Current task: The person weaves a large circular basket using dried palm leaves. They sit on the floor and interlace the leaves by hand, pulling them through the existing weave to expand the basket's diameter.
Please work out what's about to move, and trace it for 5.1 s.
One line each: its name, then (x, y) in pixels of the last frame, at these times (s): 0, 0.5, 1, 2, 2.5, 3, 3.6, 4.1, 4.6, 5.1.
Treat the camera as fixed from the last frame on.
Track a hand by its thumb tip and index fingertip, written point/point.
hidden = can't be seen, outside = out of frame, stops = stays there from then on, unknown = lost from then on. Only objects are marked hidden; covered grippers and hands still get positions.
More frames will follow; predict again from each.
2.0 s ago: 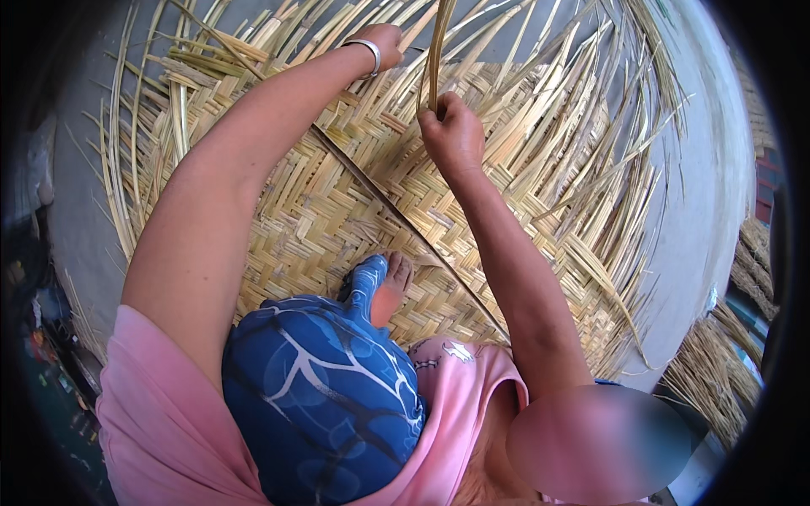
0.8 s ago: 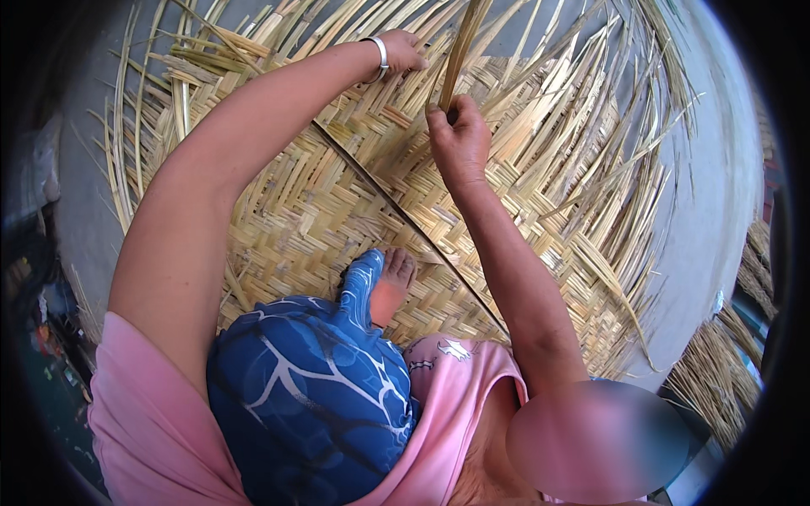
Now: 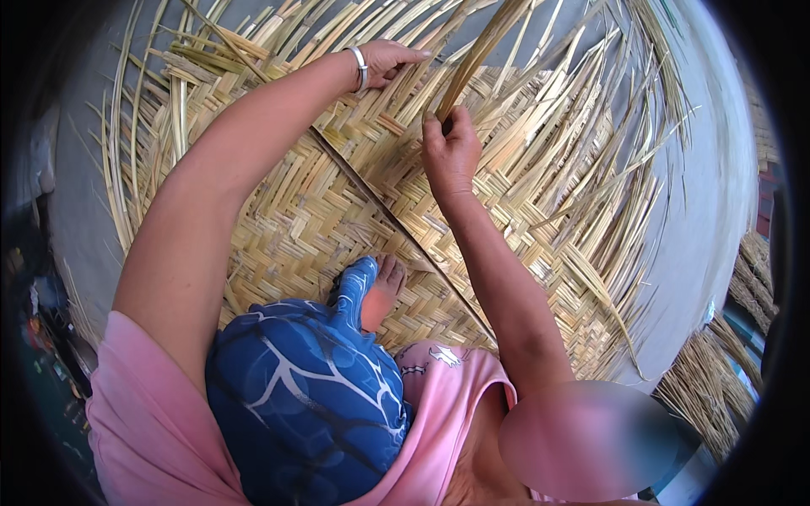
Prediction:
flat dried palm leaf strip: (473, 61) (422, 49) (342, 62) (317, 70) (315, 47) (374, 35) (400, 37) (411, 38) (397, 21) (353, 8)
left hand: (431, 51)/(428, 67) (418, 34)/(425, 43) (345, 45)/(344, 52) (286, 39)/(294, 42) (296, 6)/(313, 19) (372, 9)/(369, 28) (382, 56)/(376, 48) (389, 51)/(386, 41) (388, 18)/(398, 17) outside
right hand: (431, 114)/(440, 120) (418, 109)/(427, 105) (413, 112)/(422, 110) (414, 119)/(412, 111) (352, 92)/(360, 92) (369, 79)/(375, 82) (374, 85)/(382, 88) (377, 86)/(384, 86) (371, 87)/(378, 85) (364, 85)/(371, 81)

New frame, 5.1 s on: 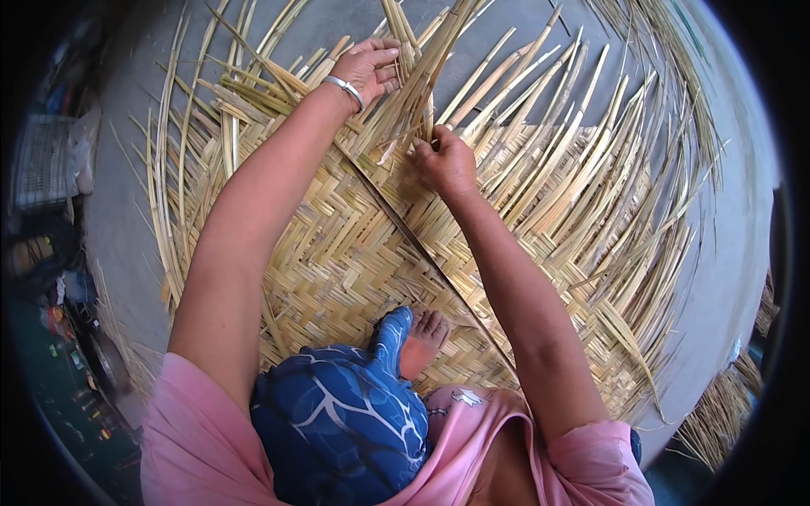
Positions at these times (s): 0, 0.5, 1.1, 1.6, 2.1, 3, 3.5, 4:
flat dried palm leaf strip: (408, 61) (391, 56) (362, 80) (337, 99) (338, 102) (328, 70) (360, 67) (365, 64)
left hand: (396, 49)/(400, 45) (403, 50)/(397, 48) (367, 66)/(357, 64) (324, 87)/(324, 85) (326, 84)/(319, 82) (335, 77)/(346, 65) (348, 94)/(357, 73) (363, 86)/(361, 77)
right hand: (418, 142)/(425, 137) (416, 143)/(423, 142) (418, 141)/(424, 138) (423, 167)/(419, 156) (439, 169)/(440, 157) (362, 105)/(366, 106) (371, 99)/(377, 100) (373, 99)/(380, 100)

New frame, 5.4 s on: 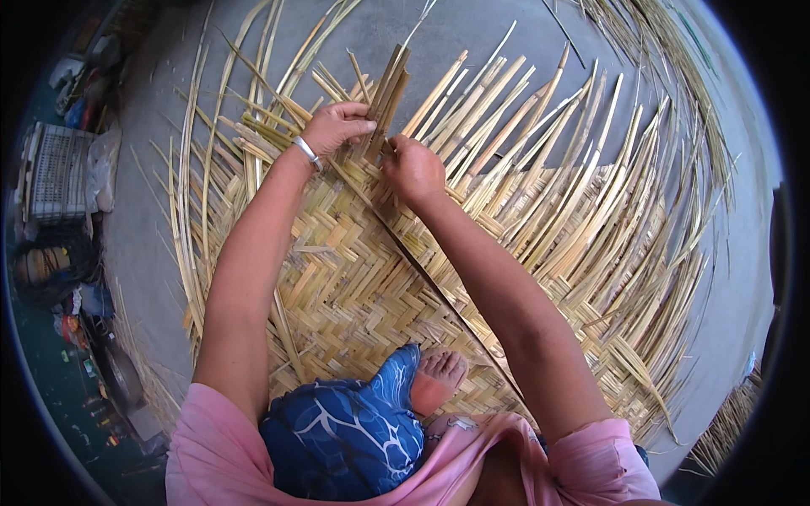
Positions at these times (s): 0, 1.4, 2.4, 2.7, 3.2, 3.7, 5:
left hand: (371, 120)/(374, 114) (339, 140)/(338, 125) (352, 135)/(343, 127) (352, 138)/(343, 131) (349, 139)/(337, 128) (352, 138)/(345, 130) (382, 203)/(377, 173)
right hand: (391, 156)/(395, 151) (418, 209)/(416, 180) (419, 208)/(425, 176) (422, 211)/(424, 182) (438, 229)/(443, 200) (439, 231)/(444, 199) (453, 267)/(447, 243)

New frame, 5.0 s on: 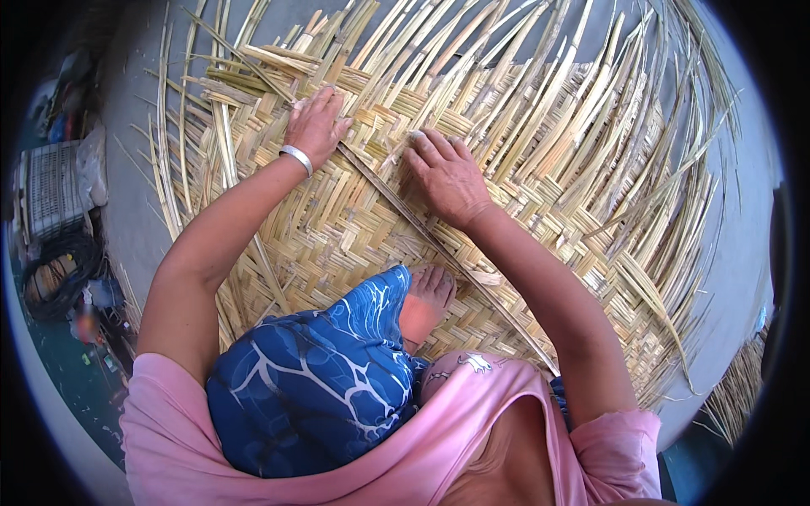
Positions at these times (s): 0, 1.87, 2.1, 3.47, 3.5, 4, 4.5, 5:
flat dried palm leaf strip: hidden (646, 294) (648, 296) (683, 334) (681, 334) (673, 330) stops
narrow tapered palm leaf piece: hidden (695, 370) (696, 374) (715, 313) (720, 306) (696, 304) (674, 312) (669, 318)
left hand: (348, 121)/(341, 93) (561, 258)/(588, 258) (558, 257)/(586, 255) (687, 333)/(691, 321) (686, 331)/(688, 319) (677, 328)/(676, 320) (681, 321)/(674, 309) (680, 322)/(672, 313)
right hand: (426, 173)/(417, 148) (677, 330)/(674, 327) (677, 336)/(675, 335) (677, 343)/(676, 339) (676, 343)/(674, 338) (667, 340)/(664, 336) (673, 336)/(667, 337) (673, 338)/(668, 341)

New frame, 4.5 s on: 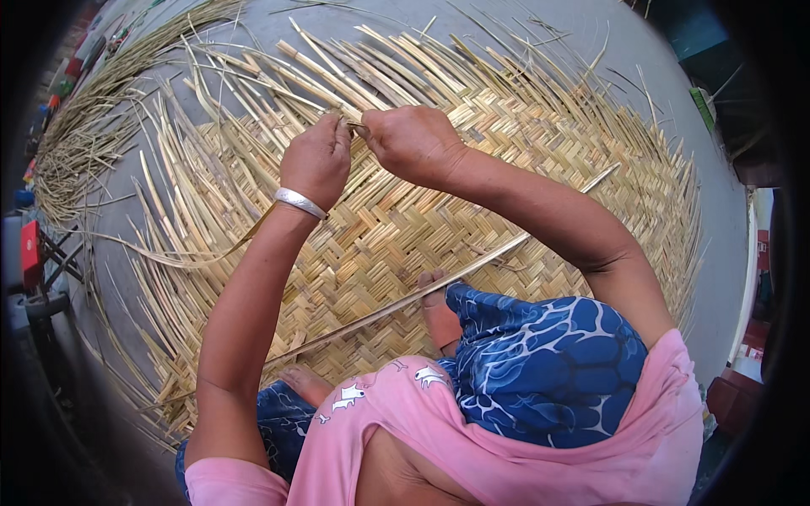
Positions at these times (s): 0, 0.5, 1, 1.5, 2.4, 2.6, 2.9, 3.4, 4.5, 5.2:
flat dried palm leaf strip: (357, 130) (359, 129) (363, 133) (353, 136) (329, 167) (363, 143) (390, 124) (409, 108) (316, 115) (314, 37)
narrow tapered palm leaf piece: (209, 261) (210, 274) (229, 248) (208, 274) (193, 283) (194, 287) (248, 286) stops
left hand: (344, 125)/(337, 136) (348, 125)/(345, 136) (356, 136)/(348, 139) (344, 125)/(354, 136) (319, 120)/(322, 131) (335, 132)/(340, 142) (346, 170)/(339, 162) (332, 187)/(324, 183) (319, 180)/(313, 188) (322, 181)/(314, 183)
right hand: (367, 134)/(380, 136) (371, 134)/(385, 135) (373, 139)/(388, 141) (368, 143)/(377, 144) (355, 163)/(365, 160) (369, 127)/(382, 128) (456, 12)/(454, 21) (495, 57)/(480, 71) (342, 85)/(341, 78) (307, 25)/(297, 27)

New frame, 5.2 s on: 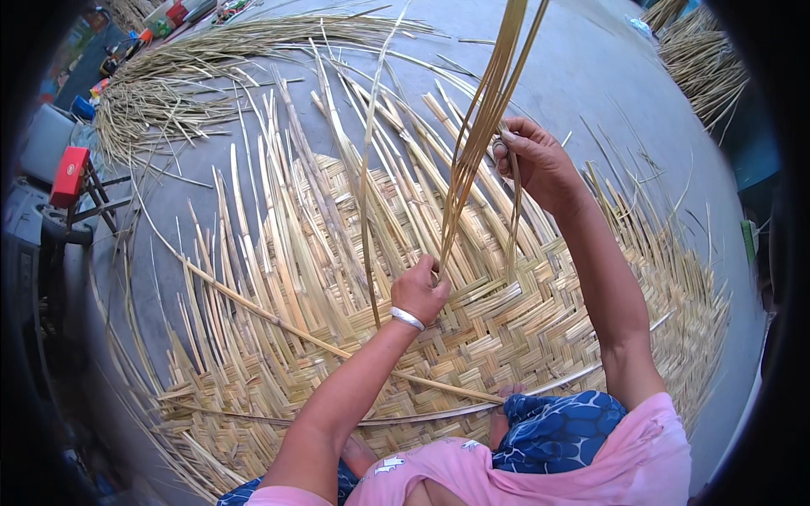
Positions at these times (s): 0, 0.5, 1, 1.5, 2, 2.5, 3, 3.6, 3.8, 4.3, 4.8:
flat dried palm leaf strip: (481, 126) (425, 165) (429, 192) (427, 203) (423, 201) (398, 180) (397, 178) (426, 205) (432, 209) (486, 209) (524, 237)
left hand: (443, 274)/(434, 273) (437, 268)/(427, 266) (436, 268)/(428, 264) (436, 266)/(429, 262) (435, 264)/(428, 261) (431, 263)/(422, 259) (442, 269)/(432, 263) (457, 277)/(452, 270) (456, 275)/(448, 266) stops
right hand: (515, 133)/(500, 126) (481, 165)/(480, 161) (453, 204)/(457, 190) (441, 200)/(443, 189) (451, 208)/(450, 208) (453, 164)/(438, 181) (431, 179)/(425, 191) (441, 184)/(432, 189) (442, 183)/(435, 191) (505, 186)/(496, 184) (522, 230)/(524, 227)

